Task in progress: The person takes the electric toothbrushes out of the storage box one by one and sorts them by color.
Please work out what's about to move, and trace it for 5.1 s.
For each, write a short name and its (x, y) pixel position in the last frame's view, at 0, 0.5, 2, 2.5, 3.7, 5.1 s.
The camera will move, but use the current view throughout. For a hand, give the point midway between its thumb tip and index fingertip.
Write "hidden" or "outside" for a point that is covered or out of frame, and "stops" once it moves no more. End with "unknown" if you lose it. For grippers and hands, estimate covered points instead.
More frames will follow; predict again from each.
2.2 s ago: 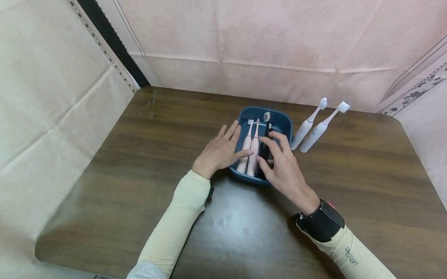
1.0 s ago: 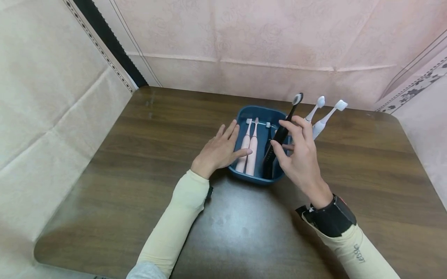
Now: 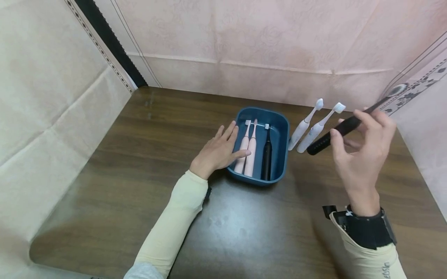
black electric toothbrush: (348, 126) (374, 128) (342, 137) (342, 139) (340, 141) (337, 140)
right hand: (345, 120) (372, 122) (339, 132) (338, 133) (333, 138) (319, 127)

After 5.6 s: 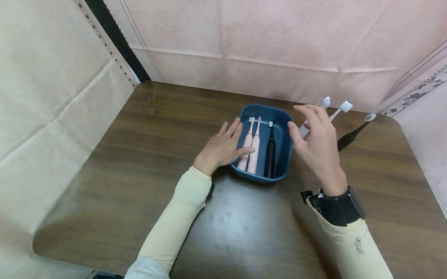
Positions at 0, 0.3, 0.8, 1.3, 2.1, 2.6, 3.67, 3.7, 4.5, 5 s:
black electric toothbrush: (270, 150) (270, 150) (270, 150) (270, 150) (267, 155) (268, 156) (268, 154) (268, 154) (270, 147) (271, 136)
right hand: (291, 114) (277, 114) (264, 121) (262, 127) (260, 139) (262, 141) (266, 144) (266, 144) (263, 134) (264, 125)

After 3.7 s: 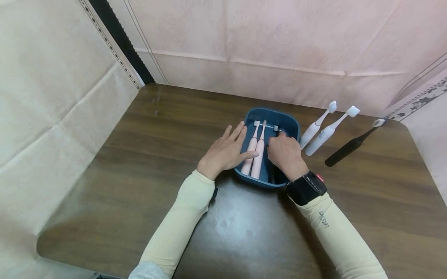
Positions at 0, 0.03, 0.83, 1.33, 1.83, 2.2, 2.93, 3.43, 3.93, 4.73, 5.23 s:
black electric toothbrush: (272, 157) (272, 157) (275, 151) (275, 140) (278, 130) (284, 127) (291, 126) (306, 126) (326, 129) (377, 140) (391, 144)
right hand: (270, 148) (270, 148) (267, 138) (269, 129) (273, 118) (280, 116) (288, 117) (304, 118) (325, 122) (380, 132) (395, 136)

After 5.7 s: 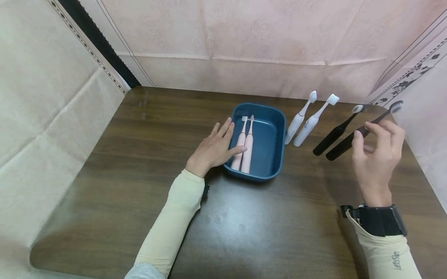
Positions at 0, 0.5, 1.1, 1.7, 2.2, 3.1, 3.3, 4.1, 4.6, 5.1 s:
black electric toothbrush: (360, 134) (355, 136) (353, 138) stops
right hand: (364, 126) (359, 129) (355, 131) (354, 133) (350, 134) (361, 140) (364, 137) (314, 116) (279, 106) (265, 105)

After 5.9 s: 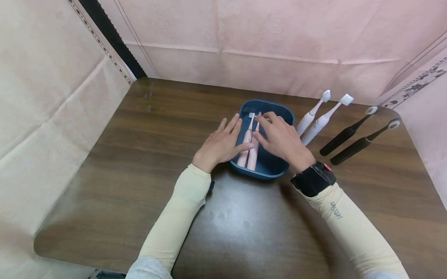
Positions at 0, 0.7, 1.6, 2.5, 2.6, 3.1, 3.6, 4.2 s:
pink electric toothbrush: (255, 142) (255, 142) (256, 142) (259, 143) (259, 143) (260, 137) (271, 120) (291, 108)
right hand: (253, 126) (249, 134) (250, 136) (250, 138) (250, 139) (253, 131) (265, 112) (285, 102)

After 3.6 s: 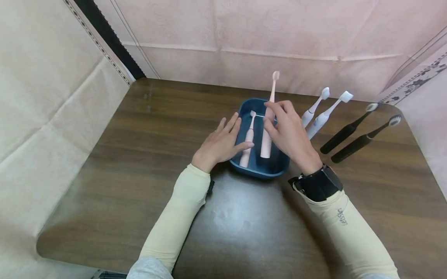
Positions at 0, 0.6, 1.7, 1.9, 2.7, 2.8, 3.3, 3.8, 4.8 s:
pink electric toothbrush: (270, 119) (289, 106) (351, 112) (347, 116) (319, 132) (317, 133) (311, 135) (309, 136) (309, 140)
right hand: (263, 111) (283, 100) (345, 109) (341, 113) (314, 130) (312, 131) (303, 134) (302, 136) (296, 139)

